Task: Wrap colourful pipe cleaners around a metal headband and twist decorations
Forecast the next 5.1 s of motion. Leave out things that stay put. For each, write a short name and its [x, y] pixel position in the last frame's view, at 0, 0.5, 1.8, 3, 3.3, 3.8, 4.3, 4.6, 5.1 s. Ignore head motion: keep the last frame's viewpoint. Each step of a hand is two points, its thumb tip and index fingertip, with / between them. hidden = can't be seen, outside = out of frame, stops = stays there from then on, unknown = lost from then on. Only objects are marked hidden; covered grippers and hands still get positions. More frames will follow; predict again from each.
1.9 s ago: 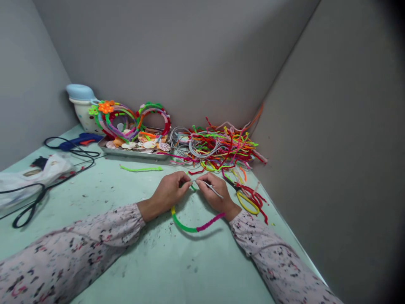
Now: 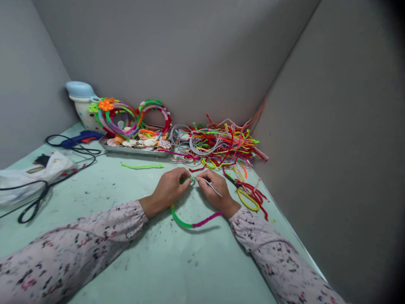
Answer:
left hand: [190, 180]/[190, 180] [193, 174]/[192, 177] [192, 176]/[191, 172] [192, 176]/[190, 170] [192, 176]/[191, 169] [192, 176]/[190, 169] [193, 178]/[191, 172] [193, 179]/[192, 176] [193, 179]/[191, 177]

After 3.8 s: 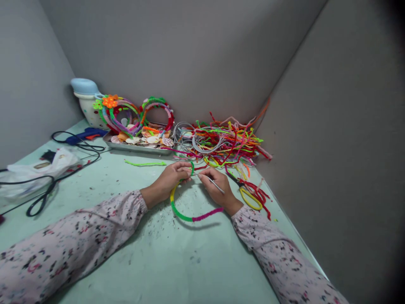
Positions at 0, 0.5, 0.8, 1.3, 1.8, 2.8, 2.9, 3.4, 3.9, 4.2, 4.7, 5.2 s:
metal headband wrapped in pink, green and yellow pipe cleaners: [178, 215] [180, 216] [181, 217] [180, 214] [180, 214] [182, 213] [182, 213] [182, 213] [184, 218] stops
left hand: [195, 174]/[192, 166] [196, 175]/[193, 170] [195, 176]/[195, 173] [195, 176]/[193, 175] [194, 175]/[193, 174] [191, 179]/[195, 175] [191, 179]/[196, 175] [189, 178]/[196, 177] [193, 170]/[194, 172] [194, 171]/[190, 180] stops

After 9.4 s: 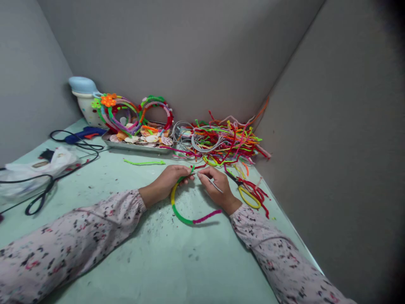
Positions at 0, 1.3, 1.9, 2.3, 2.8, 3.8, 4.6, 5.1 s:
metal headband wrapped in pink, green and yellow pipe cleaners: [180, 218] [184, 213] [186, 213] [187, 215] [186, 215] [188, 214] [184, 218] [185, 219]

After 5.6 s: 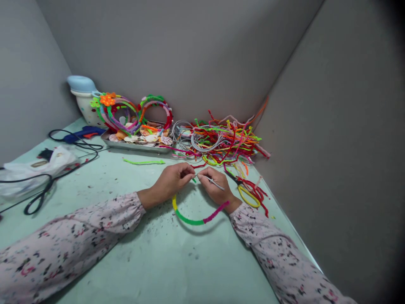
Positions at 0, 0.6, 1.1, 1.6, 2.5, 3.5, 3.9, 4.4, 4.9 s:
left hand: [194, 176]/[194, 176] [192, 178]/[193, 178] [190, 178]/[191, 176] [192, 178]/[192, 171] [196, 175]/[193, 173] [193, 173]/[191, 171] stops

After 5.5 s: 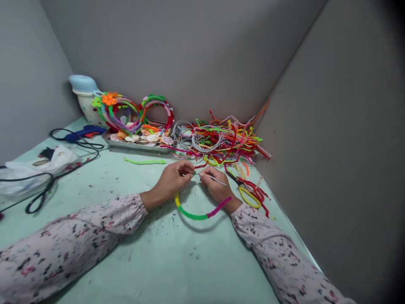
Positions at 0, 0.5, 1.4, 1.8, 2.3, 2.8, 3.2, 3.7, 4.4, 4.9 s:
metal headband wrapped in pink, green and yellow pipe cleaners: [187, 215] [182, 220] [186, 221] [186, 221] [184, 222] [181, 223] [182, 221] [181, 223] [184, 219] [193, 223]
left hand: [193, 176]/[195, 171] [196, 172]/[192, 179] [194, 176]/[192, 180] [193, 178]/[191, 180] [192, 180]/[191, 180] [190, 178]/[189, 178] [195, 176]/[195, 176] [192, 175]/[193, 174] [195, 173]/[196, 168] [193, 177]/[199, 172]

